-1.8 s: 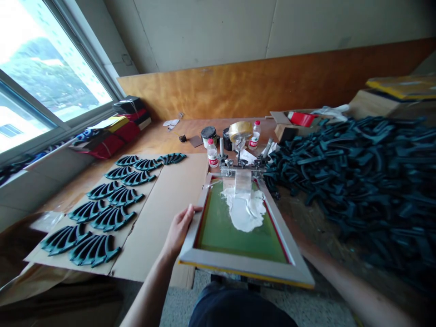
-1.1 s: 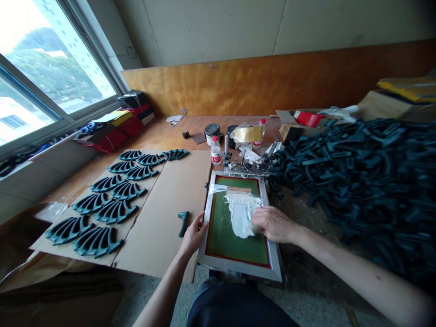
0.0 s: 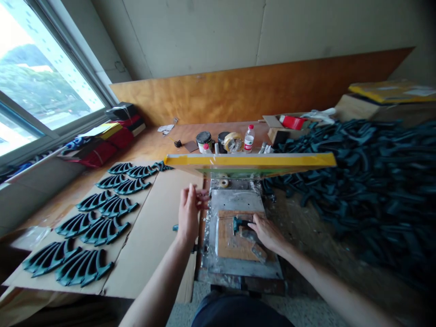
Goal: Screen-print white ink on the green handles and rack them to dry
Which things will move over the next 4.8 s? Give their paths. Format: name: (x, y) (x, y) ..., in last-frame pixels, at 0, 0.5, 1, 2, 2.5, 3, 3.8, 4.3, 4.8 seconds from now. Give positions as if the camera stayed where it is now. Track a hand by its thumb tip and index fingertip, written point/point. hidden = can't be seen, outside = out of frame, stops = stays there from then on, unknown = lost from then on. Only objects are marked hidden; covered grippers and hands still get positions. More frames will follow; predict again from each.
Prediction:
screen-printing frame with green mesh: (244, 167) (244, 167) (244, 167) (234, 230) (235, 231) (247, 166) (244, 166) (244, 166) (238, 229)
squeegee: hidden (236, 159) (238, 181) (245, 239) (242, 204) (239, 183) (234, 155) stops
green plastic handle: (242, 223) (209, 231) (171, 240) stops
green plastic handle: hidden hidden (250, 221) hidden hidden (243, 226) (203, 236) (161, 246) (161, 246)

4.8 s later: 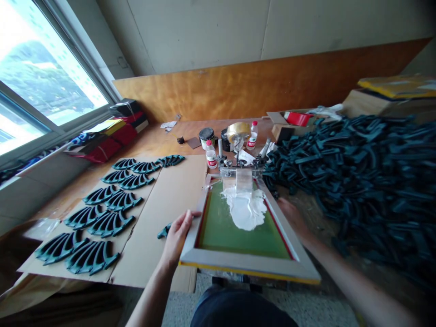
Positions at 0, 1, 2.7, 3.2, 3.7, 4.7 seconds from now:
screen-printing frame with green mesh: (242, 222) (238, 224) (248, 160) (240, 223) (238, 225) (249, 183)
squeegee: (244, 182) (245, 228) hidden (241, 184) (244, 229) (243, 159)
left hand: (191, 211)/(200, 212) (204, 229)/(200, 220) (177, 207)/(179, 217) (194, 216)/(200, 213) (205, 229)/(202, 220) (186, 176)/(197, 178)
right hand: (268, 205)/(263, 204) (246, 228)/(245, 228) (258, 225)/(249, 220) (270, 206)/(263, 202) (252, 225)/(249, 230) (264, 192)/(268, 194)

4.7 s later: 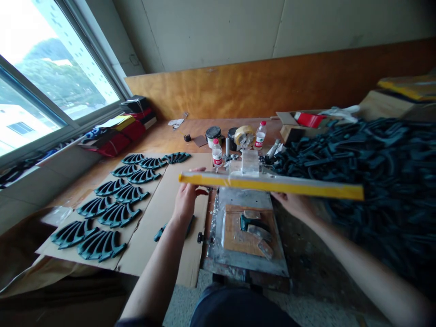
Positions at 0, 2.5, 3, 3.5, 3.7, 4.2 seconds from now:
screen-printing frame with green mesh: (255, 183) (279, 186) (279, 186) (250, 214) (242, 222) (242, 221)
squeegee: (250, 163) (250, 163) (250, 163) (250, 163) (250, 163) (257, 228)
green plastic handle: (159, 234) (164, 164) (162, 161) stops
green plastic handle: (251, 223) (159, 165) (161, 172) stops
left hand: (195, 173)/(205, 175) (177, 174)/(174, 169) (182, 162)/(181, 159) (199, 198)/(208, 201) (208, 226)/(205, 213) (208, 226)/(206, 216)

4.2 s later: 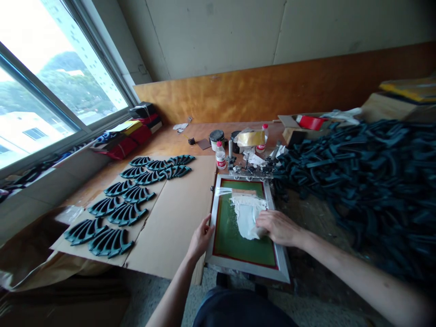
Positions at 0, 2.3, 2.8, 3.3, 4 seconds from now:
screen-printing frame with green mesh: (245, 223) (255, 166) (246, 225) (246, 225) (254, 199)
squeegee: (260, 225) hidden (248, 196) (251, 219) (250, 170)
left hand: (212, 225)/(210, 216) (196, 161)/(210, 171) (214, 224)/(210, 215) (214, 225)/(211, 218) (199, 180)/(209, 183)
right hand: (263, 227)/(259, 233) (263, 227)/(252, 219) (253, 199)/(249, 192) (261, 224)/(255, 229) (275, 184)/(276, 183)

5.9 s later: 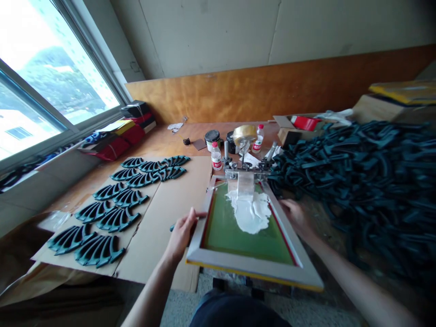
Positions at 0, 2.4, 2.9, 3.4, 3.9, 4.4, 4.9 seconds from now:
screen-printing frame with green mesh: (245, 223) (263, 163) (263, 163) (243, 230) (241, 228) (241, 227) (257, 185)
squeegee: (246, 185) (246, 185) (246, 185) (246, 185) (246, 229) (248, 228) (246, 183)
left hand: (197, 209)/(205, 210) (169, 232)/(176, 246) (189, 183)/(195, 189) (202, 221)/(205, 217) (207, 229)/(205, 222) (207, 228)/(205, 221) (186, 170)/(202, 175)

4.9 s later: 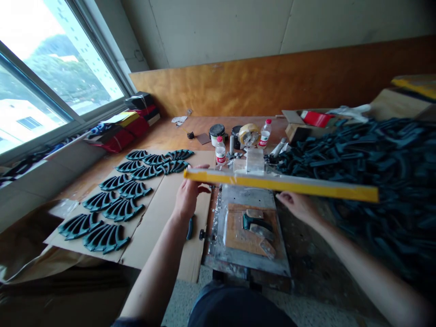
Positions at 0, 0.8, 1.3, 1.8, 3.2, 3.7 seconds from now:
screen-printing frame with green mesh: (262, 183) (270, 159) (270, 159) (247, 226) (255, 208) (260, 164)
green plastic handle: (254, 223) (160, 237) (171, 239) stops
green plastic handle: hidden hidden (262, 225) hidden hidden (248, 218)
left hand: (190, 165)/(207, 170) (171, 230)/(174, 240) (187, 187)/(192, 192) (205, 211)/(209, 210) (198, 188)/(209, 194) (242, 219)/(246, 228)

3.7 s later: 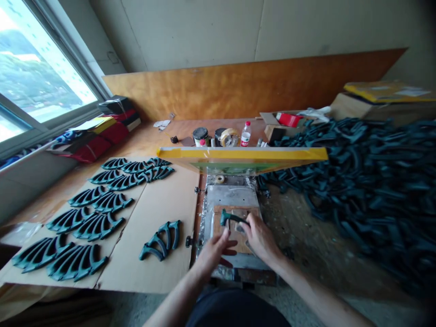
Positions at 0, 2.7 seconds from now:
green plastic handle: (176, 233) (160, 189)
green plastic handle: (168, 235) (152, 187)
green plastic handle: (159, 242) (148, 187)
green plastic handle: (150, 251) (139, 185)
green plastic handle: (232, 218) (134, 188)
left hand: (223, 221)/(229, 229) (154, 199)/(152, 189)
right hand: (241, 226)/(242, 230) (249, 222)/(246, 219)

